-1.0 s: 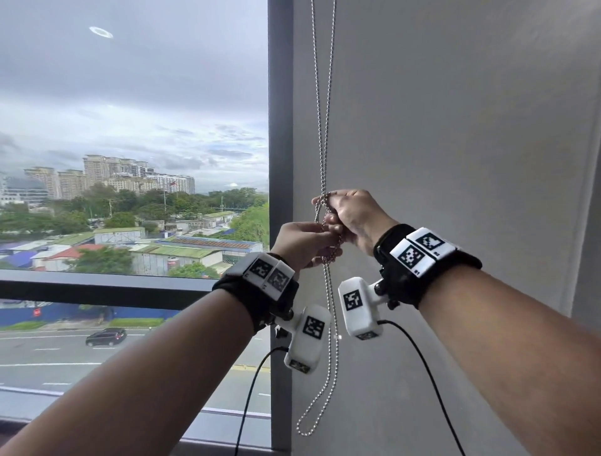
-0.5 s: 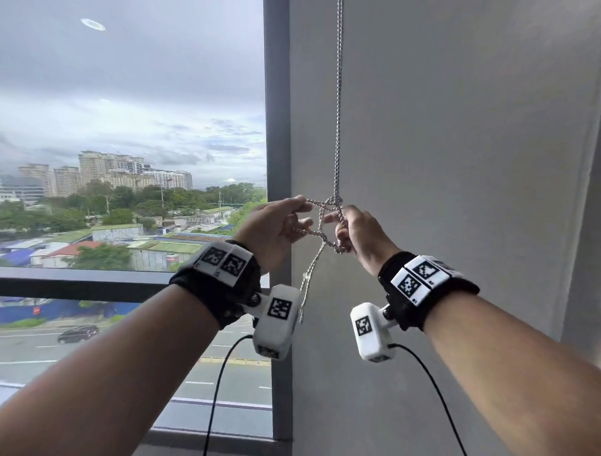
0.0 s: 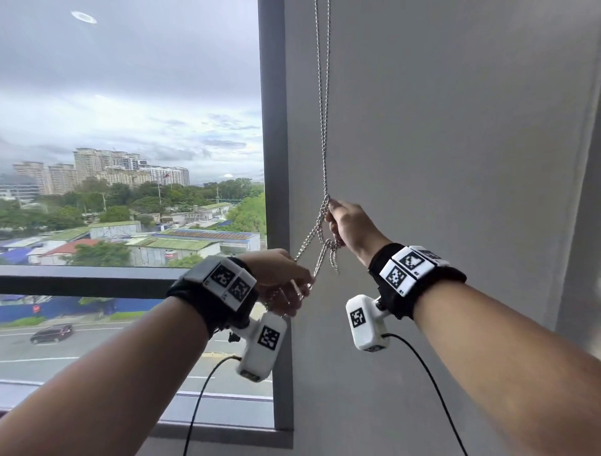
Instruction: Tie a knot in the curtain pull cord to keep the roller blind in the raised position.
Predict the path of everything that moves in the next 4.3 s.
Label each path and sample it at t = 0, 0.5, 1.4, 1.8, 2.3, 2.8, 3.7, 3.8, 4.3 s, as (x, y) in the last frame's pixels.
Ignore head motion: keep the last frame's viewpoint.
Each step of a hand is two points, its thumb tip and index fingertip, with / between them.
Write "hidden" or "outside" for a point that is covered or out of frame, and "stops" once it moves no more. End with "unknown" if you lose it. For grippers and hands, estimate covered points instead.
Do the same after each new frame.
silver beaded blind pull cord: (326, 207) (330, 218) (330, 238) (330, 254) (330, 256) (335, 254) (338, 206) (334, 200) (331, 210)
left hand: (314, 282)/(304, 294) (334, 294)/(325, 291) (324, 251)/(323, 261) (330, 266)/(333, 276) (332, 285)/(339, 291) (313, 285)/(318, 295) (341, 200)/(344, 193) (340, 203)/(340, 195) (339, 218)/(324, 203)
right hand: (330, 201)/(328, 220) (334, 222)/(329, 228) (319, 254)/(330, 241) (327, 249)/(329, 245) (324, 211)/(321, 220) (329, 210)/(326, 218) (341, 202)/(327, 223) (337, 205)/(328, 225) (340, 201)/(338, 207)

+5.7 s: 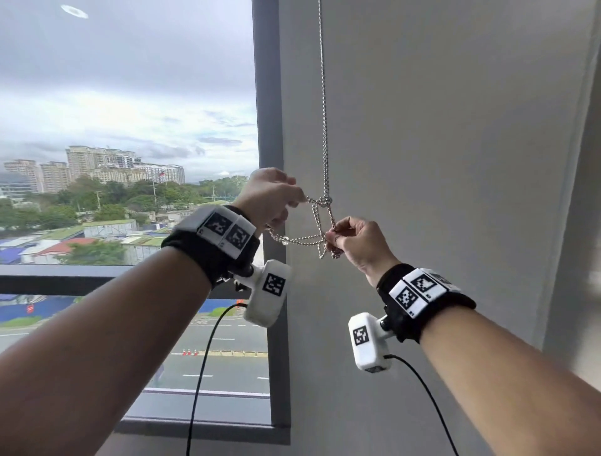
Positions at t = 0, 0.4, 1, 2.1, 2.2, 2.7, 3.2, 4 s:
silver beaded blind pull cord: (323, 209) (334, 214) (333, 239) (320, 249) (319, 248) (305, 244) stops
left hand: (303, 205)/(296, 202) (299, 266)/(292, 275) (326, 247)/(325, 255) (324, 308)/(331, 310) (322, 319)/(328, 319) (311, 332)/(316, 332) (311, 326)/(315, 328) (316, 330)/(315, 319)
right hand: (328, 236)/(333, 233) (334, 236)/(337, 235) (325, 252)/(322, 253) (315, 278)/(318, 288) (314, 283)/(318, 293) (303, 297)/(305, 303) (303, 295)/(305, 301) (301, 293)/(306, 295)

